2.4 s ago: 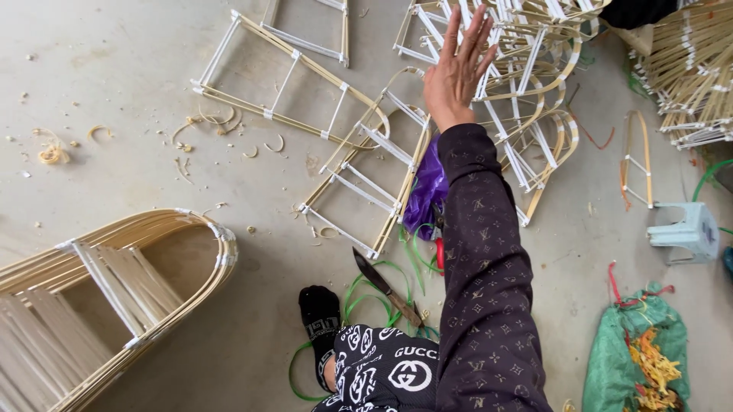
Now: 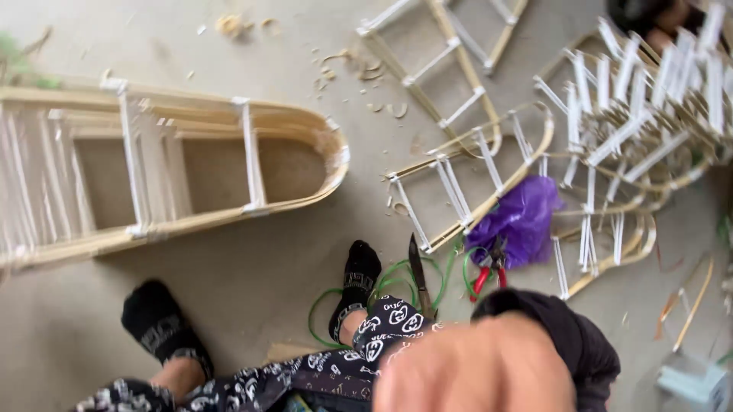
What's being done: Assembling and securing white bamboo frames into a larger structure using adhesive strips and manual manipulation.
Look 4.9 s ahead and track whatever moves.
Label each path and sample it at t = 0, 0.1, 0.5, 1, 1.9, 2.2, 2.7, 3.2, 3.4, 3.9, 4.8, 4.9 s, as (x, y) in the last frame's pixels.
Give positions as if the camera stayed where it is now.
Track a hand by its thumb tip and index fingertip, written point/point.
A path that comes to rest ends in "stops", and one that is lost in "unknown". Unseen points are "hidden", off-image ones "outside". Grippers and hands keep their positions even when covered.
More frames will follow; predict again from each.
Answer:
stack of arched bamboo frames: (155, 172) (155, 172) (155, 172) (130, 183) (174, 185) (167, 185) (169, 188) (148, 160) (126, 140) (118, 138) (164, 130) (173, 127)

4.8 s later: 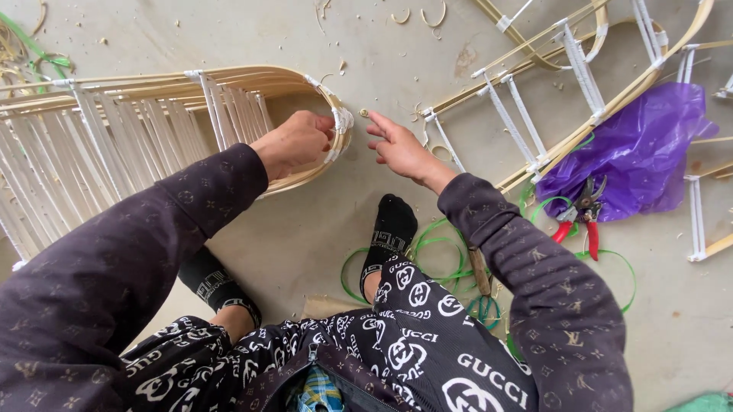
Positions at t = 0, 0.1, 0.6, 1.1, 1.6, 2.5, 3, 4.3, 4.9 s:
stack of arched bamboo frames: (155, 149) (157, 147) (213, 152) stops
left hand: (323, 148)/(348, 140) (318, 143)/(339, 128) (269, 278)/(266, 276) (222, 323)/(222, 297) (340, 188)/(330, 182) (362, 167)/(351, 159) (363, 172)/(351, 171) (216, 310)/(223, 299) (216, 302)/(218, 295)
right hand: (379, 144)/(370, 111) (378, 151)/(373, 124) (372, 168)/(367, 147) (376, 164)/(370, 142) (393, 180)/(388, 162) (375, 174)/(365, 159) (372, 178)/(363, 163) (372, 168)/(369, 145) (372, 167)/(370, 142)

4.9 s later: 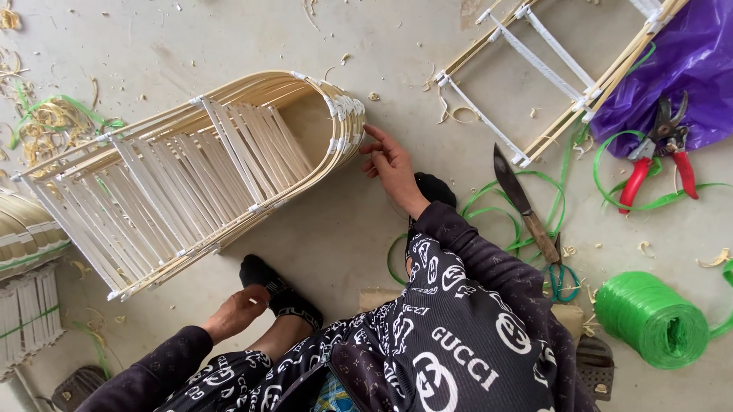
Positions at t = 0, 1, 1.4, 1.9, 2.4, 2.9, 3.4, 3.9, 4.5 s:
arched bamboo frame with white rungs: (578, 40) (578, 40) (578, 40) (578, 40) (578, 40) (578, 40) (578, 40) outside outside
left hand: (264, 304)/(267, 297) (265, 312)/(272, 302) (264, 312)/(262, 281) (267, 315)/(267, 293) (268, 317)/(267, 289) (270, 320)/(266, 288) (276, 317)/(267, 284) (284, 309)/(273, 270) (339, 299)/(336, 183)
right hand: (375, 152)/(367, 126) (374, 157)/(368, 126) (376, 157)/(371, 129) (372, 146)/(366, 126) (363, 141)/(367, 115) (354, 140)/(356, 122) (433, 86)/(443, 66) (548, 49)/(559, 31) outside

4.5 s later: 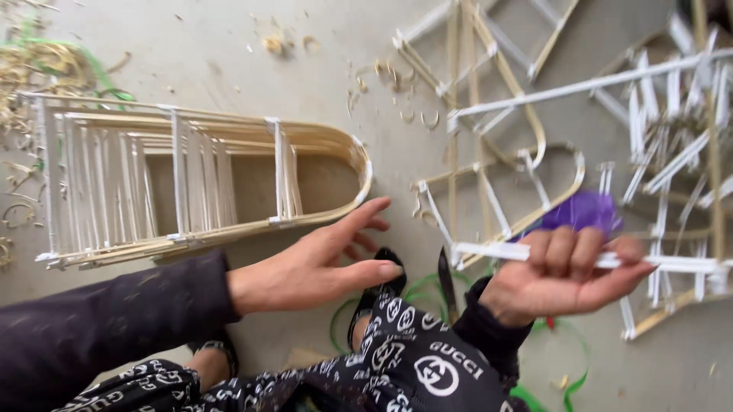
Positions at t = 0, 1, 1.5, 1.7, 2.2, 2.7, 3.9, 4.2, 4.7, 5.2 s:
arched bamboo frame with white rungs: (590, 114) (559, 145) (440, 68) (390, 72) (367, 113) (392, 128) (194, 188) (197, 192) (210, 191) (202, 175)
left hand: (381, 277)/(385, 208) (345, 233)/(393, 195) (193, 84)/(207, 61) (257, 148)/(281, 122) (255, 142)/(264, 105) (234, 126)/(253, 99) (9, 209)/(21, 189) (45, 205)/(53, 193) (74, 209)/(74, 194) (59, 202)/(53, 197)
right hand: (645, 275)/(609, 263) (515, 236)/(517, 190) (483, 207)/(485, 185) (438, 210)/(439, 182) (403, 243)/(412, 197) (422, 233)/(419, 199) (409, 184)/(407, 164) (388, 183)/(388, 161) (382, 186)/(382, 165) (413, 178)/(398, 164)

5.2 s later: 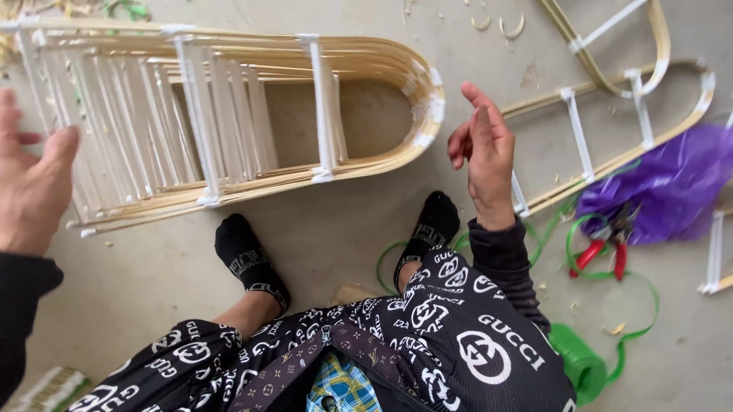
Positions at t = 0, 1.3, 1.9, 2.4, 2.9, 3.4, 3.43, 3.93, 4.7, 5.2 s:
stack of arched bamboo frames: (223, 124) (223, 124) (223, 124) (223, 124) (223, 124) (229, 90) (228, 90) (228, 90) (227, 90) (217, 88)
arched bamboo frame with white rungs: (218, 118) (218, 118) (218, 118) (218, 118) (218, 118) (212, 96) (211, 96) (212, 92) (210, 96) (210, 89)
left hand: (70, 140)/(64, 134) (304, 240)/(324, 202) (301, 242)/(320, 203) (301, 245)/(323, 206) (419, 112)/(404, 111) (433, 93)/(414, 120) (433, 93)/(412, 121) (431, 92)/(415, 114) (436, 92)/(418, 106) (363, 25)/(359, 25)
right hand: (484, 110)/(464, 88) (410, 131)/(415, 121) (416, 136)/(422, 116) (418, 128)/(422, 116) (402, 143)/(445, 98) (361, 161)/(427, 89) (362, 161)/(427, 89) (363, 171)/(440, 94) (372, 170)/(445, 88) (372, 167)/(412, 108)

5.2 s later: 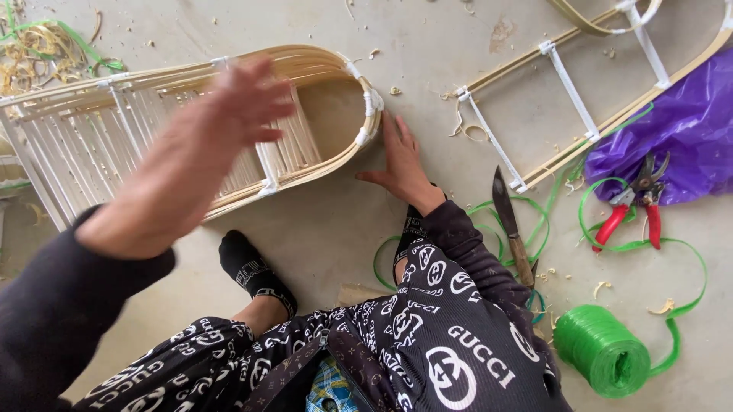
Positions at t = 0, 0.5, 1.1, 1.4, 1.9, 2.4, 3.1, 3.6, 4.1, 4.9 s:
stack of arched bamboo frames: (189, 135) (189, 135) (264, 148) (249, 153) (306, 150) (262, 153) (227, 147) stops
arched bamboo frame with white rungs: (178, 137) (178, 137) (259, 148) (246, 157) (301, 153) (288, 153) (242, 148) (184, 148) (213, 264) outside
arched bamboo frame with white rungs: hidden hidden hidden hidden hidden hidden hidden (165, 154) (197, 268) (221, 281)
left hand: (228, 83)/(267, 64) outside (176, 192)/(193, 207) (154, 202)/(181, 202) (194, 198)/(215, 213) (180, 192)/(203, 201) (113, 192)/(154, 194) outside/(11, 148) (62, 159)/(166, 187) (169, 178)/(212, 190)
right hand: (359, 179)/(386, 112) (442, 139)/(442, 92) (439, 88)/(433, 93) (446, 96)/(445, 104) (515, 77)/(504, 81) outside (342, 27)/(364, 28) (317, 42)/(330, 38) (369, 102)/(376, 100) (594, 73)/(569, 95)

